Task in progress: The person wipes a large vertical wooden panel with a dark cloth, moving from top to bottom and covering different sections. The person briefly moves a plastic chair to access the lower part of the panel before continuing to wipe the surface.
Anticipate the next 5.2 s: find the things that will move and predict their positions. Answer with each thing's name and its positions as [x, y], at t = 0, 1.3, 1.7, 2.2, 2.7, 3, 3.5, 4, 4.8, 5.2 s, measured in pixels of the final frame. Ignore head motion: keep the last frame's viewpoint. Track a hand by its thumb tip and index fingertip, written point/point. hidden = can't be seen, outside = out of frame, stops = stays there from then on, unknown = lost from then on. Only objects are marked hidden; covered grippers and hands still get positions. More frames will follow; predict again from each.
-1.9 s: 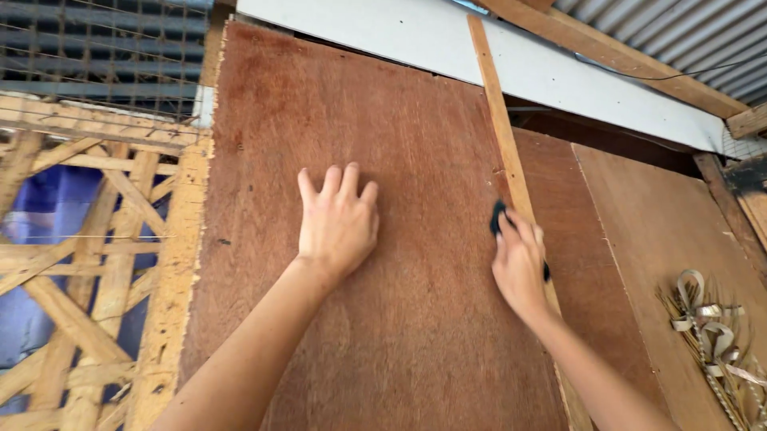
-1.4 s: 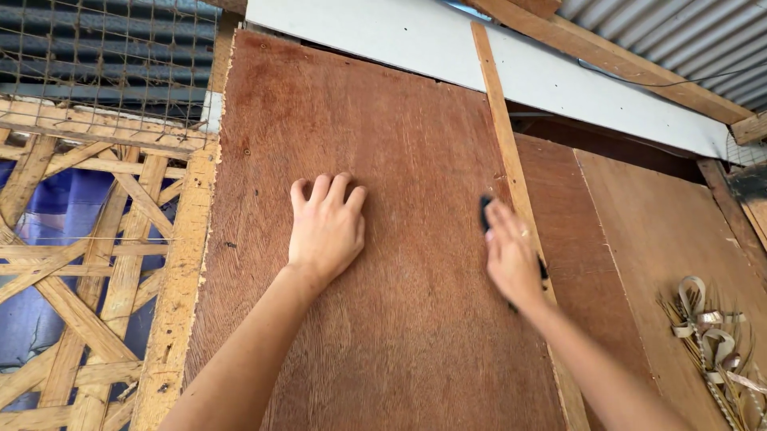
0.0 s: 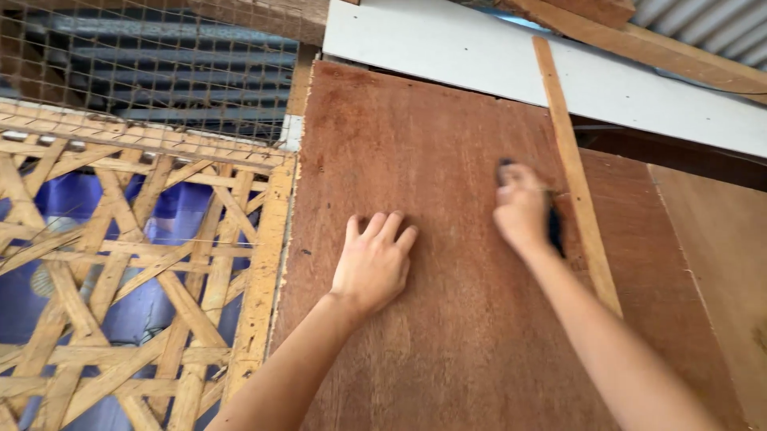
dark cloth: [535, 210] [504, 174] [401, 137] [388, 109] [328, 112] [322, 168] [325, 246] [337, 340] [325, 395] [330, 414]
left hand: [405, 258]/[411, 230] [324, 202]/[277, 163] [308, 193]/[284, 179] [296, 199]/[284, 190] [294, 196]/[281, 187] [260, 215]/[271, 198] [240, 314]/[260, 295] [233, 329]/[247, 308] [259, 327]/[256, 319] [256, 324]/[253, 312]
right hand: [509, 187]/[507, 169] [492, 162]/[501, 148] [407, 149]/[405, 132] [378, 107]/[377, 91] [303, 114]/[295, 91] [296, 176]/[276, 151] [303, 248]/[281, 225] [313, 356]/[286, 334] [296, 416]/[270, 386] outside/[261, 419]

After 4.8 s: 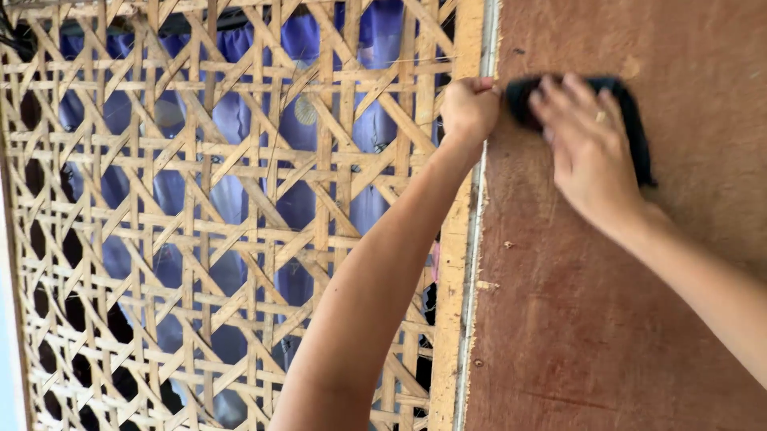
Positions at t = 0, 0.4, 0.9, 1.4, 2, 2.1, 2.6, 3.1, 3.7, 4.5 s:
dark cloth: [584, 114] [589, 127] [606, 58] [567, 103] [631, 42] outside outside outside outside outside
left hand: [497, 90]/[491, 87] [495, 87]/[488, 82] [489, 103]/[488, 96] [480, 56]/[491, 70] [550, 72]/[545, 19] [575, 75]/[575, 24] [612, 89]/[613, 45] [766, 260]/[754, 139] outside [628, 255]/[653, 142]
right hand: [554, 134]/[532, 111] [556, 146]/[527, 134] [565, 72]/[545, 59] [536, 123]/[508, 101] [621, 62]/[602, 24] outside outside outside outside outside

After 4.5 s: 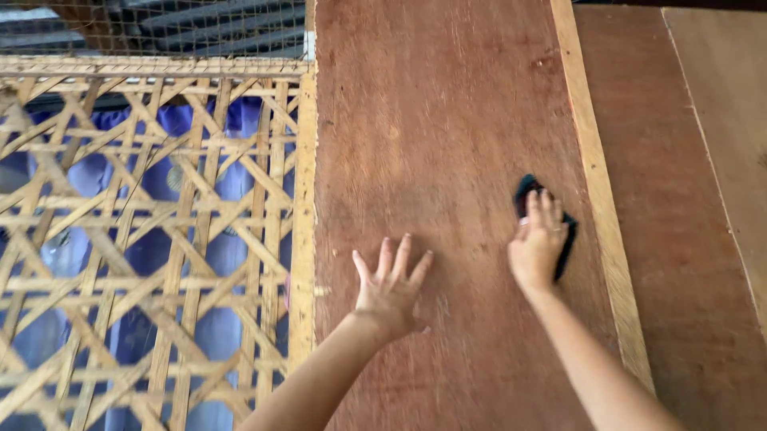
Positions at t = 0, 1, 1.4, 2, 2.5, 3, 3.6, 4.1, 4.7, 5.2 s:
dark cloth: [543, 219] [528, 209] [535, 146] [535, 188] [532, 94] [555, 228] [553, 267] [492, 267] [453, 259] [449, 275]
left hand: [424, 333]/[426, 250] [453, 259]/[460, 207] [458, 261]/[470, 193] [480, 245]/[466, 195] [486, 247]/[492, 182] [481, 254]/[489, 188] [474, 249]/[479, 206] [436, 311]/[442, 269] [410, 296]/[426, 268] [453, 282]/[441, 250]
right hand: [520, 217]/[523, 188] [520, 223]/[525, 201] [526, 159]/[534, 139] [530, 199]/[530, 180] [535, 104]/[530, 90] [557, 237]/[541, 220] [559, 281]/[545, 260] [486, 287]/[477, 260] [445, 291]/[438, 253] [473, 278]/[479, 236]

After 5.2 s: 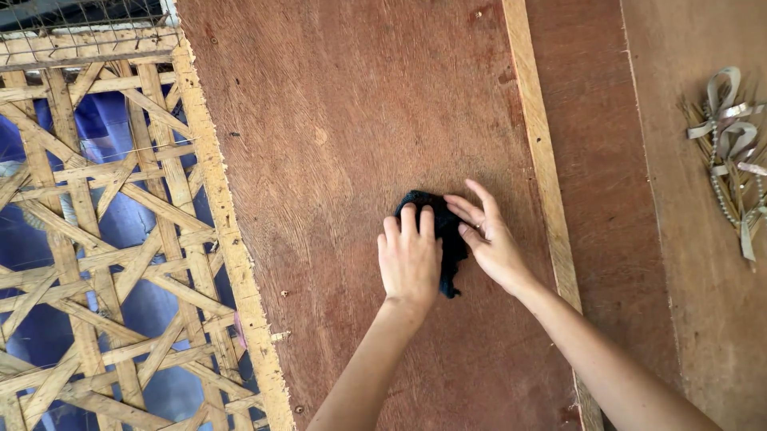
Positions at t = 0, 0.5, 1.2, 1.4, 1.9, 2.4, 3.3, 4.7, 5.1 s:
dark cloth: [433, 232] [438, 201] [510, 175] [488, 114] [489, 126] [531, 267] [476, 48] outside [501, 71]
left hand: [438, 240]/[422, 205] [464, 221]/[432, 182] [492, 197]/[504, 165] [497, 142]/[490, 96] [492, 149]/[488, 109] [501, 281]/[534, 255] [481, 78]/[477, 32] [456, 15]/outside [498, 90]/[500, 41]
right hand: [458, 231]/[464, 182] [482, 263]/[487, 223] [604, 322]/[593, 307] [595, 326]/[585, 315] [555, 283]/[558, 250] [577, 313]/[582, 282] [569, 289]/[564, 275] [508, 150]/[524, 114] [502, 159]/[520, 126]

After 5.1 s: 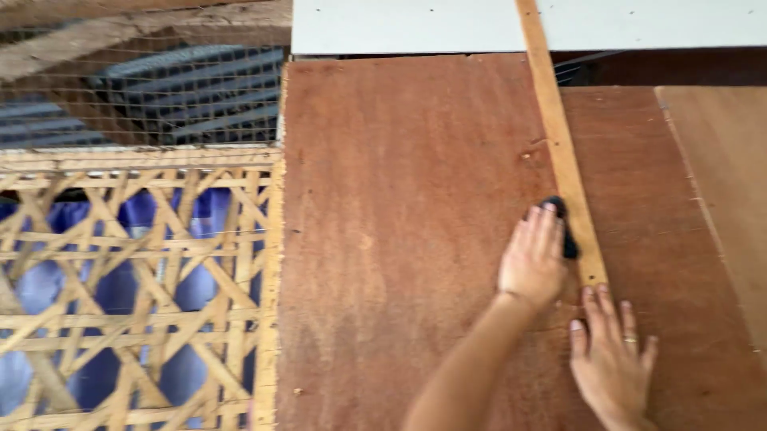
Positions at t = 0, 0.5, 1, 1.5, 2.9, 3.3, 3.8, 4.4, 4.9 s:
dark cloth: [555, 230] [347, 252] [334, 273] [270, 289] outside [313, 423] outside outside outside
left hand: [555, 247]/[550, 204] [360, 282]/[335, 235] [275, 326]/[283, 274] [233, 310]/[232, 300] outside outside outside outside outside
right hand: [571, 320]/[589, 285] [473, 324]/[472, 291] [294, 291]/[320, 258] [262, 300]/[234, 276] outside outside/[274, 423] outside outside outside

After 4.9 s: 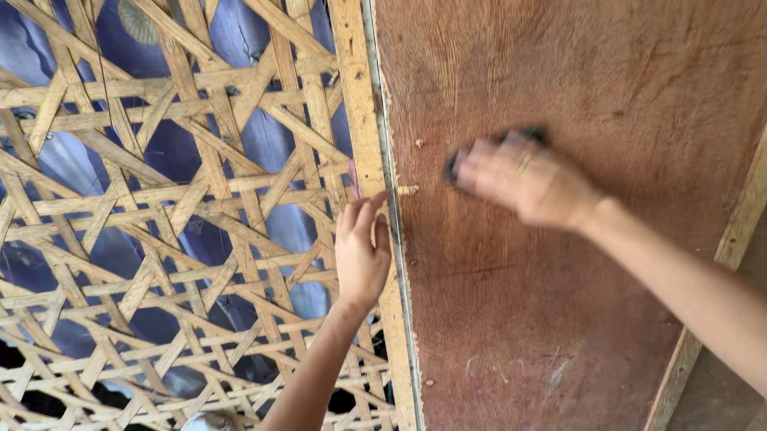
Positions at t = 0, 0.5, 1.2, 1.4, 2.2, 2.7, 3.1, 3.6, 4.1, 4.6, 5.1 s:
dark cloth: [495, 156] [477, 147] outside [440, 128] [485, 270] [572, 44] [592, 13] outside outside [697, 19] [652, 118]
left hand: [379, 220]/[383, 192] [397, 181]/[384, 170] [402, 176]/[385, 96] [382, 155]/[372, 100] [395, 174]/[404, 137] [439, 137]/[456, 103] [482, 68]/[500, 22] [502, 50]/outside [520, 54]/[545, 2] [587, 64]/[613, 19] [584, 81]/[627, 28]
right hand: [488, 181]/[464, 173] [477, 162]/[441, 163] outside [433, 155]/[412, 121] [481, 290]/[452, 275] [540, 65]/[566, 2] outside outside outside outside [666, 101]/[682, 50]

